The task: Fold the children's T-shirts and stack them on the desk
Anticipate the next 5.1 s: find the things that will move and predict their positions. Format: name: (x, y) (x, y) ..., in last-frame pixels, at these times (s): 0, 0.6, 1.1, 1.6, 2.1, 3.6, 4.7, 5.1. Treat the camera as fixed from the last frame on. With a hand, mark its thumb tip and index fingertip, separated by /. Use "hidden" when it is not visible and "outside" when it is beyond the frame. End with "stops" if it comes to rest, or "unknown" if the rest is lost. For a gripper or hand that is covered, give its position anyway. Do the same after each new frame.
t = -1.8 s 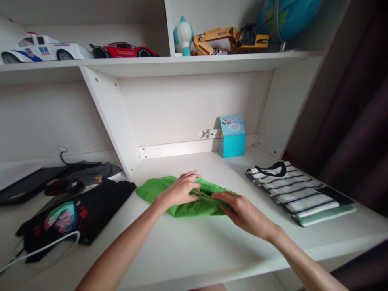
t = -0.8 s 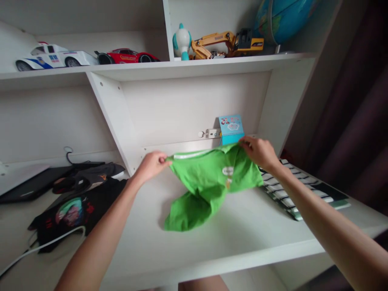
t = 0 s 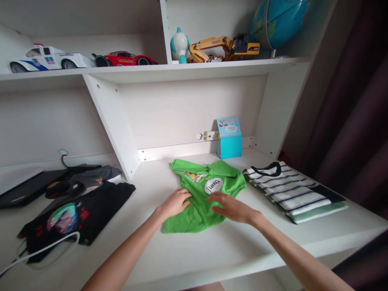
green Cheers T-shirt: (201, 196) (207, 189) (192, 191) (195, 193) (199, 185) (197, 172) (198, 211) (201, 212)
left hand: (190, 202)/(193, 199) (200, 222)/(203, 203) (149, 182)/(151, 176) (157, 207)/(157, 196) (165, 180)/(168, 175) (151, 185)/(154, 177) (159, 180)/(154, 173) (159, 181)/(154, 180)
right hand: (216, 205)/(210, 200) (215, 196)/(213, 191) (230, 193)/(226, 190) (168, 258)/(180, 219) (219, 198)/(219, 198) (259, 180)/(254, 175) (219, 218)/(214, 201) (228, 216)/(224, 201)

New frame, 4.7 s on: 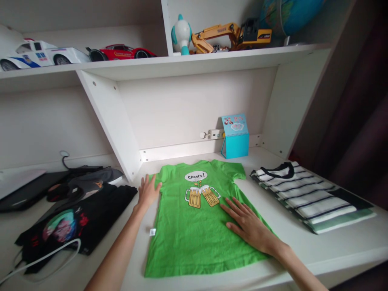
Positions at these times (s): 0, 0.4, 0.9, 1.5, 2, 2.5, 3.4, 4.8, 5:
green Cheers T-shirt: (203, 217) (207, 217) (207, 219) (217, 214) (220, 213) (214, 212) (210, 218) (211, 225) (209, 225)
left hand: (161, 183)/(156, 175) (161, 183)/(156, 182) (150, 185)/(151, 182) (168, 155)/(169, 155) (191, 167)/(191, 165) (186, 185)/(184, 177) unknown
right hand: (227, 225)/(221, 206) (237, 223)/(232, 206) outside/(150, 281) (221, 244)/(215, 235) (219, 262)/(219, 258) (201, 229)/(195, 225) (195, 171)/(194, 167) (192, 174)/(191, 167) (186, 199)/(184, 188)

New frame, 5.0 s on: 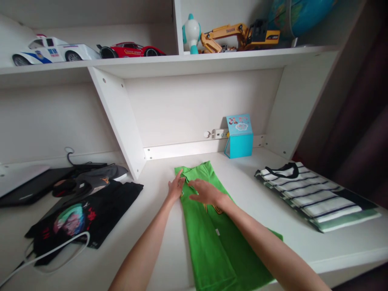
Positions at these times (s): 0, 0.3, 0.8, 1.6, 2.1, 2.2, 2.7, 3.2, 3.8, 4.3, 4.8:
green Cheers T-shirt: (215, 222) (217, 223) (216, 221) (213, 218) (216, 221) (215, 220) (218, 227) (218, 237) (205, 200) (205, 199) (215, 181)
left hand: (184, 178)/(183, 171) (188, 177)/(190, 176) (188, 179)/(188, 177) (190, 179)/(188, 176) (201, 186)/(195, 177) (202, 187)/(195, 177) (221, 257)/(216, 210) outside/(219, 280) (186, 183)/(186, 183) (185, 182)/(184, 175) (181, 171)/(184, 166)
right hand: (193, 196)/(191, 185) (251, 232)/(241, 216) (229, 204)/(221, 204) (200, 174)/(205, 166) (204, 184)/(207, 173) (214, 207)/(211, 187) outside/(251, 248) (286, 289)/(262, 270) (214, 175)/(214, 175) (213, 176)/(217, 177) (226, 208)/(221, 207)

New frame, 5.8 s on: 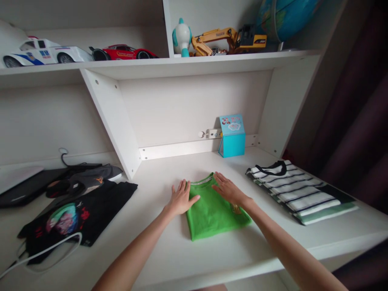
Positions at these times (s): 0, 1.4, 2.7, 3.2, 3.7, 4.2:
green Cheers T-shirt: (213, 209) (243, 203) hidden (298, 189) stops
dark gray T-shirt: (95, 175) (95, 175) (96, 178) (90, 166) (201, 196) (219, 204)
left hand: (199, 197)/(190, 183) (224, 210)/(222, 192) (125, 182)/(121, 174) (77, 160)/(77, 160) (182, 171)/(184, 167) (240, 273)/(245, 242)
right hand: (214, 189)/(214, 178) (263, 192)/(261, 187) unknown

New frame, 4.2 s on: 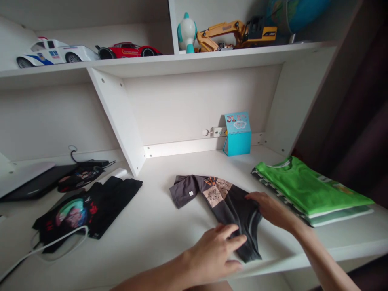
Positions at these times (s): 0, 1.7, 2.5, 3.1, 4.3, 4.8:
dark gray T-shirt: (223, 202) (224, 134) (209, 216) (204, 207) (206, 208) (211, 210)
left hand: (244, 270)/(249, 240) (111, 91)/(108, 88) (188, 188)/(184, 178) (179, 178)/(174, 171) (167, 175)/(167, 172) (151, 186)/(149, 186)

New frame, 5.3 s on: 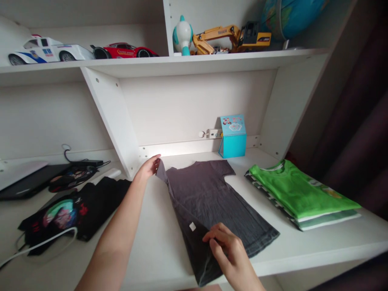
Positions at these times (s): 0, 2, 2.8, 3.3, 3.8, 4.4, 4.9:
dark gray T-shirt: (212, 210) (209, 218) (201, 218) (203, 217) (202, 214) (200, 214) (201, 221)
left hand: (161, 156)/(161, 159) (186, 180)/(182, 168) (179, 176)/(182, 171) (183, 181)/(182, 173) (185, 182)/(180, 172) unknown

